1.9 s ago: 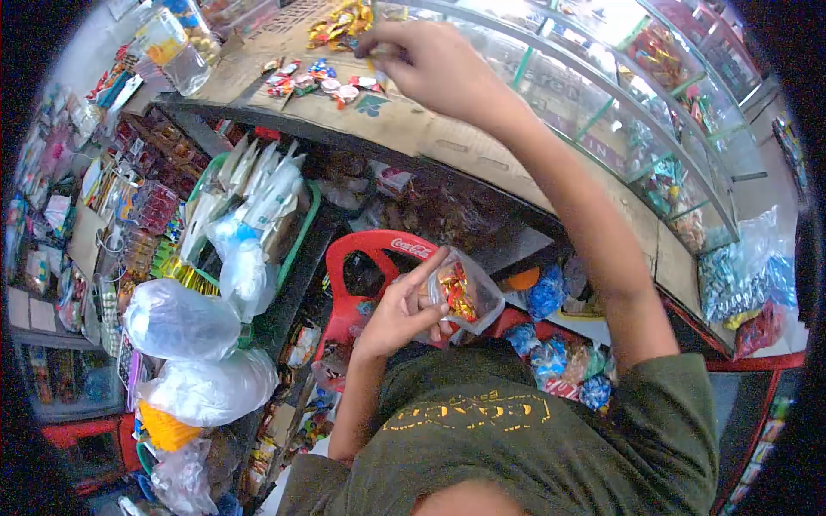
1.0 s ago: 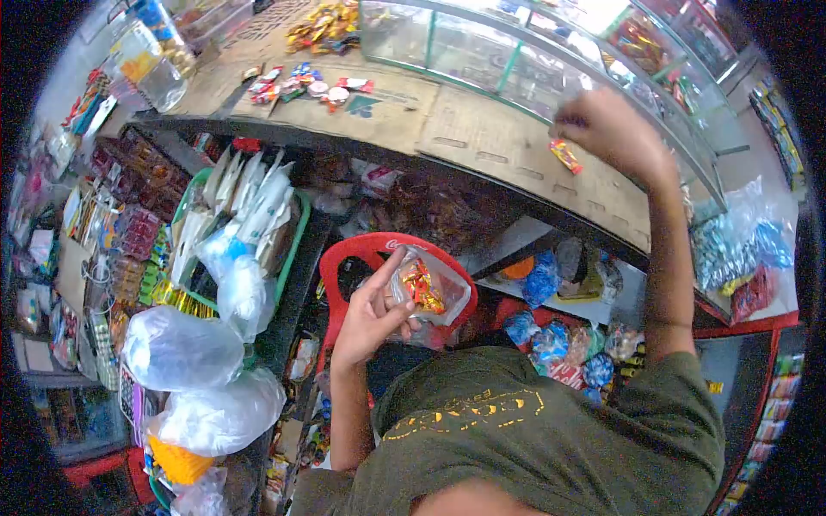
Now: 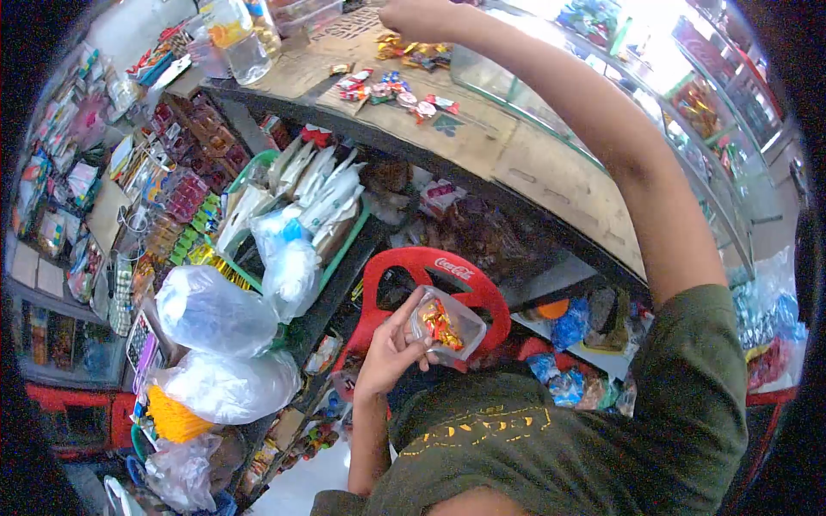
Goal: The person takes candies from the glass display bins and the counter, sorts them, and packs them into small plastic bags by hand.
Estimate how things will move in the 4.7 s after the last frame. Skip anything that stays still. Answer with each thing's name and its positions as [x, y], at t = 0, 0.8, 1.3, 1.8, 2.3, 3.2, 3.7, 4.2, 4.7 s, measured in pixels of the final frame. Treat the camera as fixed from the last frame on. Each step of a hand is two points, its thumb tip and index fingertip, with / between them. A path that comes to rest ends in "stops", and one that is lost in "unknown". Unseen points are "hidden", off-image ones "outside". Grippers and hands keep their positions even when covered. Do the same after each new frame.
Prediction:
small clear plastic bag of candies: [445, 325] [549, 290] [541, 303] [559, 309] [540, 319] [543, 321] [542, 321] [541, 316] [540, 313]
handful of orange-yellow candies: hidden hidden hidden hidden hidden hidden [746, 128] [607, 182] [606, 197]
left hand: [429, 343]/[419, 289] [522, 298]/[529, 248] [527, 308]/[531, 263] [541, 314]/[551, 269] [527, 320]/[535, 277] [530, 324]/[539, 286] [529, 321]/[535, 284] [523, 324]/[531, 286] [527, 318]/[532, 280]
right hand: [399, 27]/[403, 23] [731, 62]/[728, 61] [689, 78]/[680, 68] [671, 86]/[670, 91] [690, 92]/[684, 63] [706, 78]/[704, 69] [743, 79]/[733, 82] [611, 203]/[607, 174] [644, 215]/[652, 188]

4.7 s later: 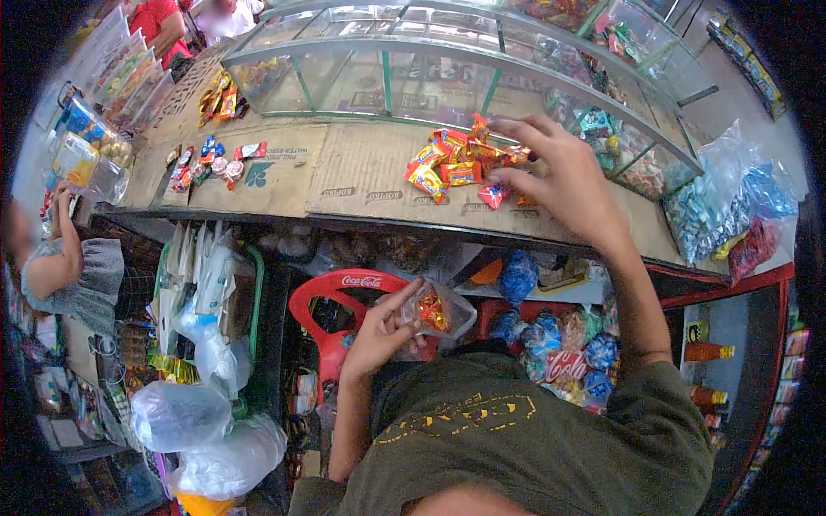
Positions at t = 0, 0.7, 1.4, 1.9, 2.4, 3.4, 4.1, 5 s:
small clear plastic bag of candies: [436, 312] [444, 315] [444, 307] [426, 314] [431, 316] [396, 295] [420, 311] [415, 309]
handful of orange-yellow candies: [458, 159] [458, 159] [458, 159] [458, 159] [429, 151] [470, 155] [470, 153] [356, 136]
left hand: [420, 325]/[417, 280] [430, 327]/[426, 285] [423, 328]/[418, 275] [406, 340]/[390, 275] [410, 342]/[395, 280] [398, 336]/[377, 272] [407, 341]/[387, 281] [400, 336]/[388, 280]
right hand: [501, 169]/[504, 128] [553, 173]/[551, 155] [541, 200]/[540, 175] [435, 278]/[426, 264] [416, 165]/[426, 124] [391, 313]/[383, 292] [468, 156]/[477, 138] [384, 141]/[349, 114]

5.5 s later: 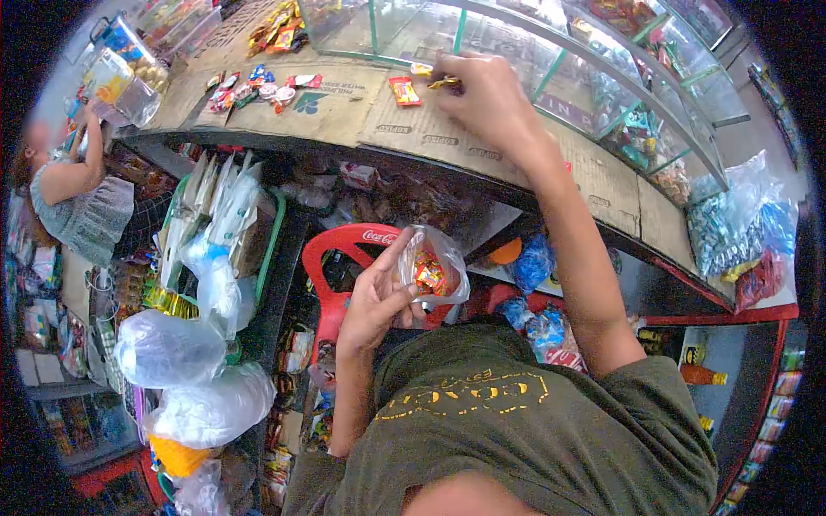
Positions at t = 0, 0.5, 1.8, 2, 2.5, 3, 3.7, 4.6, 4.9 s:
small clear plastic bag of candies: [431, 268] [407, 256] [413, 261] [423, 260] [436, 257] [486, 236] [498, 244] stops
pink-red candy with blue label: [568, 168] [568, 168] [558, 159] [556, 158] [620, 144] hidden [801, 266] hidden hidden
handful of orange-yellow candies: [436, 81] [410, 274] hidden hidden hidden hidden hidden hidden hidden
left hand: [416, 290]/[407, 234] [403, 286]/[387, 224] [392, 283]/[373, 226] [403, 283]/[387, 229] [416, 273]/[400, 219] [455, 243]/[449, 196] [486, 241]/[468, 205] [473, 251]/[458, 213] [480, 248]/[465, 213]
right hand: [442, 91]/[436, 71] [415, 268]/[405, 262] [520, 180]/[516, 161] [559, 170]/[565, 157] [595, 163]/[594, 159] unknown

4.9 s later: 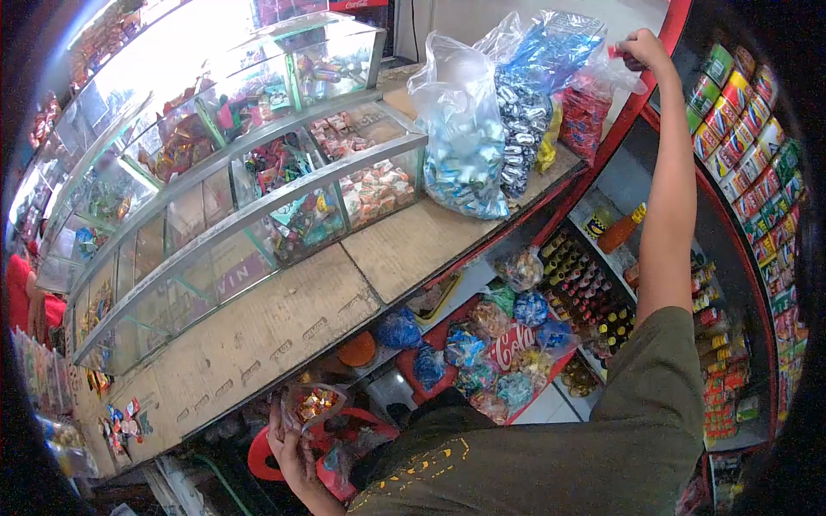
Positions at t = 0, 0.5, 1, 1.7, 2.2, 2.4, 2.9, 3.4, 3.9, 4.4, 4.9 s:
small clear plastic bag of candies: [314, 404] [308, 408] [290, 435] [274, 456] [266, 444] [269, 449] [276, 464] [291, 459] [303, 456] [314, 443] [317, 449]
handful of orange-yellow candies: hidden hidden hidden hidden hidden hidden hidden hidden hidden [149, 139] [123, 128]
left hand: [297, 422]/[276, 399] [292, 430]/[272, 405] [287, 466]/[259, 430] [277, 482]/[251, 444] [268, 472]/[242, 434] [270, 478]/[242, 436] [279, 491]/[246, 449] [293, 485]/[262, 444] [307, 481]/[277, 440] [316, 467]/[287, 426] [318, 473]/[292, 433]
right hand: [614, 35]/[621, 45] [601, 35]/[600, 38] [116, 102]/[173, 42] [136, 201]/[129, 206] [54, 169]/[60, 159] [202, 430]/[193, 427] [118, 135]/[130, 119] [152, 157]/[170, 155] [164, 152]/[177, 144] [158, 164]/[175, 168] [146, 129]/[136, 121]

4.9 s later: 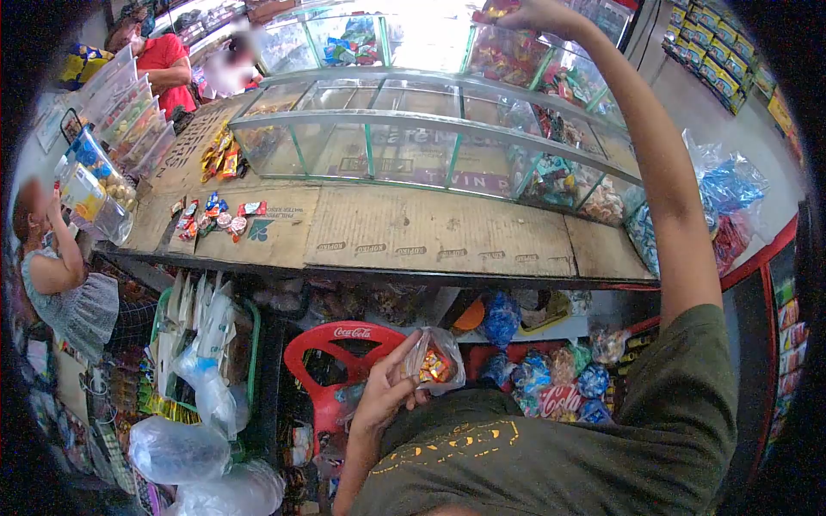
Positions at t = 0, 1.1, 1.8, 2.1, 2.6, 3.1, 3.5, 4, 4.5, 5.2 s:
small clear plastic bag of candies: [434, 361] [419, 348] [416, 338] [416, 341] [416, 348] [415, 349] [405, 346] [334, 320] [294, 337] [356, 332]
handful of orange-yellow candies: [497, 12] [398, 202] [406, 220] stops
red and gold wrapped candy: hidden hidden hidden [471, 223] [511, 194] [498, 193] [419, 183] [251, 198] hidden hidden
left hand: [418, 383]/[416, 335] [404, 372]/[396, 327] [398, 364]/[392, 319] [403, 362]/[393, 320] [400, 372]/[392, 327] [401, 373]/[392, 327] [390, 371]/[380, 325] [313, 345]/[311, 296] [278, 359]/[278, 315] [336, 356]/[330, 307]
right hand: [498, 28]/[481, 14] [409, 198]/[392, 175] [459, 226]/[446, 193] [470, 246]/[468, 218] [510, 201]/[501, 192] [501, 202]/[495, 199] [436, 197]/[422, 161] [270, 201]/[278, 190] [191, 146]/[200, 139] [261, 229]/[271, 209]

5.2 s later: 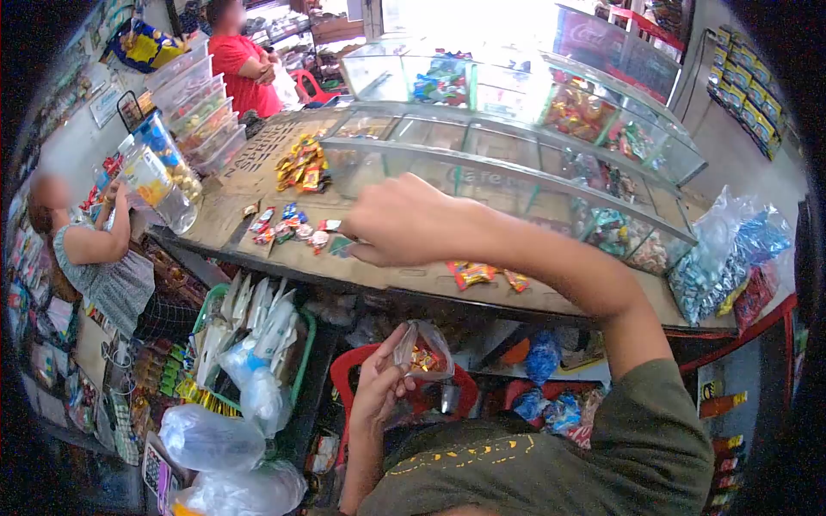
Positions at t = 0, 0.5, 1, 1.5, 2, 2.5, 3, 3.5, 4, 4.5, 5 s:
small clear plastic bag of candies: [423, 352] [486, 360] [476, 367] [480, 372] [470, 373] [472, 373] [472, 373] [471, 371] [455, 366] [453, 374] [456, 380]
few orange-yellow wrapped candies: hidden hidden [557, 270] [558, 263] [563, 262] [570, 245] [564, 249] [545, 269] [454, 371] hidden hidden
orange-yellow wrapped candy: hidden [509, 277] [509, 277] [509, 277] [509, 277] [509, 277] [509, 277] [509, 277] [509, 277] [509, 277] [521, 232]
left hand: [402, 372]/[401, 327] [465, 375]/[461, 334] [461, 385]/[455, 344] [464, 388]/[459, 351] [454, 391]/[449, 352] [455, 389]/[451, 353] [458, 386]/[452, 352] [454, 387]/[450, 350] [447, 393]/[440, 348] [438, 400]/[431, 351] [442, 403]/[438, 357]
right hand: [361, 250]/[371, 232] [543, 281]/[529, 259] [560, 256]/[553, 240] [568, 251]/[564, 236] [563, 268]/[558, 253] [583, 239]/[569, 236] [556, 259]/[558, 249] [545, 280]/[541, 264] [451, 384]/[442, 369] [487, 337]/[490, 322] [526, 248]/[521, 233]

